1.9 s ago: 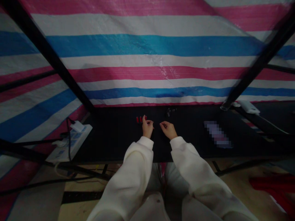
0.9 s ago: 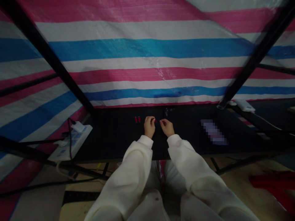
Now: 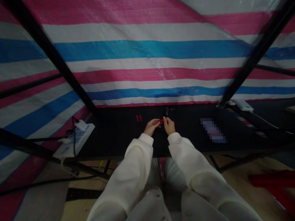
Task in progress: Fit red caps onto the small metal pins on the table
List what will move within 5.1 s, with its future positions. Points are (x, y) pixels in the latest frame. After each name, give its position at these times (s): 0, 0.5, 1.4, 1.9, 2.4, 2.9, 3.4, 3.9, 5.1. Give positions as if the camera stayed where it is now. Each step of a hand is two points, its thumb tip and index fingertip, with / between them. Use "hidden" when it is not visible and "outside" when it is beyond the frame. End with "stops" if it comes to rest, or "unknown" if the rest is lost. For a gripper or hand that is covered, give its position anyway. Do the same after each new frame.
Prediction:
small red cap: (160, 121) (157, 120) (159, 122) (167, 118) (165, 115) stops
small red cap: (141, 118) (141, 118) (141, 118) (141, 118) (141, 118) (141, 118) (141, 118) (141, 118) (157, 121)
left hand: (160, 122)/(159, 121) (155, 118)/(156, 121) (157, 120)/(157, 121) (157, 120)/(157, 121) (157, 119)/(157, 121) (157, 120)/(157, 121) (157, 120)/(157, 122) (151, 117)/(148, 115) (153, 117)/(155, 122)
right hand: (164, 118)/(164, 123) (165, 118)/(165, 123) (159, 125)/(158, 124) (165, 119)/(166, 119) (165, 117)/(166, 116) (166, 118)/(167, 116) (167, 117)/(168, 117) (167, 121)/(169, 121) (163, 119)/(162, 123)

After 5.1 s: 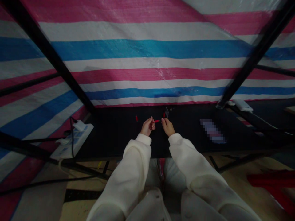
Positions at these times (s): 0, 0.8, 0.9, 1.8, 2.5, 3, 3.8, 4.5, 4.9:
small red cap: (156, 122) (157, 121) (157, 121) (157, 122) (152, 121) (157, 122) (164, 117) stops
left hand: (152, 117)/(154, 122) (156, 121)/(156, 120) (156, 121)/(156, 120) (157, 122)/(156, 121) (155, 120)/(153, 120) (161, 123)/(158, 121) (165, 119)/(164, 119) (143, 118)/(135, 115) (138, 118)/(128, 117)
right hand: (163, 120)/(162, 123) (161, 122)/(161, 120) (161, 121)/(162, 118) (160, 123)/(159, 122) (166, 122)/(166, 121) (169, 119)/(169, 119) (168, 119)/(169, 119) (169, 120)/(171, 118) (190, 118)/(196, 111)

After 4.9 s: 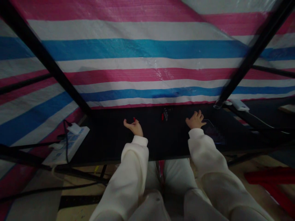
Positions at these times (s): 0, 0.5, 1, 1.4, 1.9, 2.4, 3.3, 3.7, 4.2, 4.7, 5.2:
small red cap: (135, 119) (135, 119) (136, 121) (152, 121) (155, 123) (153, 123) (151, 123) (155, 122) (163, 121) (163, 121) (157, 119)
left hand: (137, 120)/(126, 119) (137, 120)/(126, 118) (141, 118)/(139, 117) (149, 120)/(149, 119) (154, 123)/(153, 122) (152, 121)/(151, 122) (152, 122)/(150, 122) (158, 123)/(157, 122) (165, 123)/(163, 123) (163, 122)/(164, 120) (154, 121)/(154, 118)
right hand: (189, 118)/(194, 112) (184, 115)/(186, 108) (159, 123)/(157, 119) (157, 123)/(156, 122) (159, 122)/(158, 125) (157, 124)/(156, 124) (157, 125)/(156, 123) (169, 123)/(170, 122) (168, 122)/(168, 123) (168, 123)/(168, 123) (161, 122)/(162, 121)

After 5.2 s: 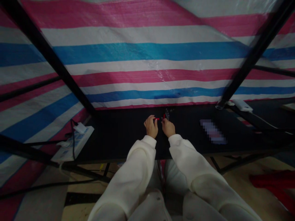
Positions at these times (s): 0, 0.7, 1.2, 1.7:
small red cap: (158, 119) (163, 121) stops

